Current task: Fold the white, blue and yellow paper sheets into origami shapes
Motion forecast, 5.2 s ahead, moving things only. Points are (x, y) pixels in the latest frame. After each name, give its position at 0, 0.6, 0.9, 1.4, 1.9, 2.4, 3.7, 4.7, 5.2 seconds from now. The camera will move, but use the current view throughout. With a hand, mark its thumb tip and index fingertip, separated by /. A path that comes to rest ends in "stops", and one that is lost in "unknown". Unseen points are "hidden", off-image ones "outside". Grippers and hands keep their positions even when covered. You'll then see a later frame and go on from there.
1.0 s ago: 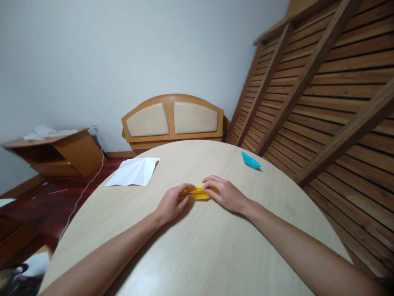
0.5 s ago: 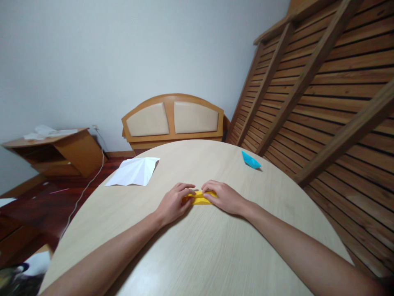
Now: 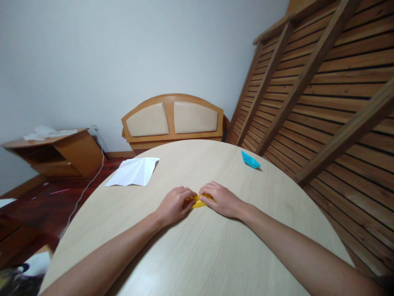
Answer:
yellow origami paper: (199, 201) (199, 200) (199, 200) (200, 199) (200, 194) (199, 188) (200, 194) (201, 202) (203, 208)
right hand: (200, 197)/(199, 199) (201, 202)/(199, 198) (203, 202)/(199, 199) (204, 201)/(201, 203) (200, 204)/(194, 193) (199, 210)/(197, 187) (205, 197)/(202, 186) (205, 200)/(196, 196) (207, 214)/(199, 189)

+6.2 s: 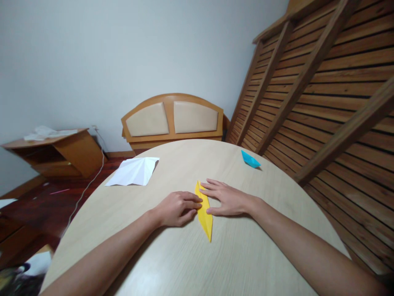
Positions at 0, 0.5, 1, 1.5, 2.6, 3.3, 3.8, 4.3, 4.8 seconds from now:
yellow origami paper: (204, 209) (201, 207) (202, 207) (202, 206) (201, 205) (201, 203) (201, 205) (202, 204) (201, 200)
left hand: (195, 212)/(205, 210) (195, 206)/(202, 204) (195, 205)/(201, 205) (195, 204)/(201, 205) (196, 199)/(195, 202) (194, 199)/(196, 196) (196, 199)/(199, 196) (196, 201)/(199, 196) (194, 203)/(201, 194)
right hand: (208, 214)/(198, 192) (211, 207)/(199, 202) (209, 207)/(201, 201) (211, 205)/(204, 203) (203, 197)/(204, 199) (203, 197)/(198, 178) (202, 196)/(197, 190) (203, 200)/(196, 190) (202, 195)/(202, 192)

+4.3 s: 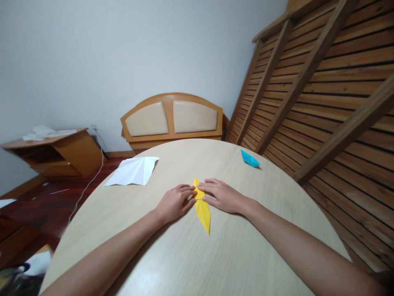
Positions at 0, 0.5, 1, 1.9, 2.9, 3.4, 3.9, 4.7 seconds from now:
yellow origami paper: (201, 203) (200, 199) (197, 193) (199, 196) (199, 195) (198, 191) (197, 194) (198, 189)
left hand: (195, 200)/(198, 195) (193, 202)/(200, 194) (188, 196)/(196, 192) (189, 196)/(198, 192) (191, 196)/(193, 197) (192, 196)/(195, 193) (190, 194)/(194, 194) (188, 191)/(191, 193)
right hand: (202, 199)/(196, 189) (201, 194)/(202, 191) (202, 196)/(197, 192) (206, 194)/(197, 191) (203, 196)/(196, 194) (201, 195)/(196, 193) (199, 197)/(196, 193) (202, 191)/(199, 185)

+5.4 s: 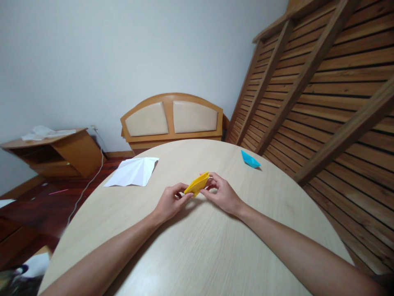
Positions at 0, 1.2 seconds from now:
right hand: (200, 191)/(199, 176) (199, 192)/(203, 185)

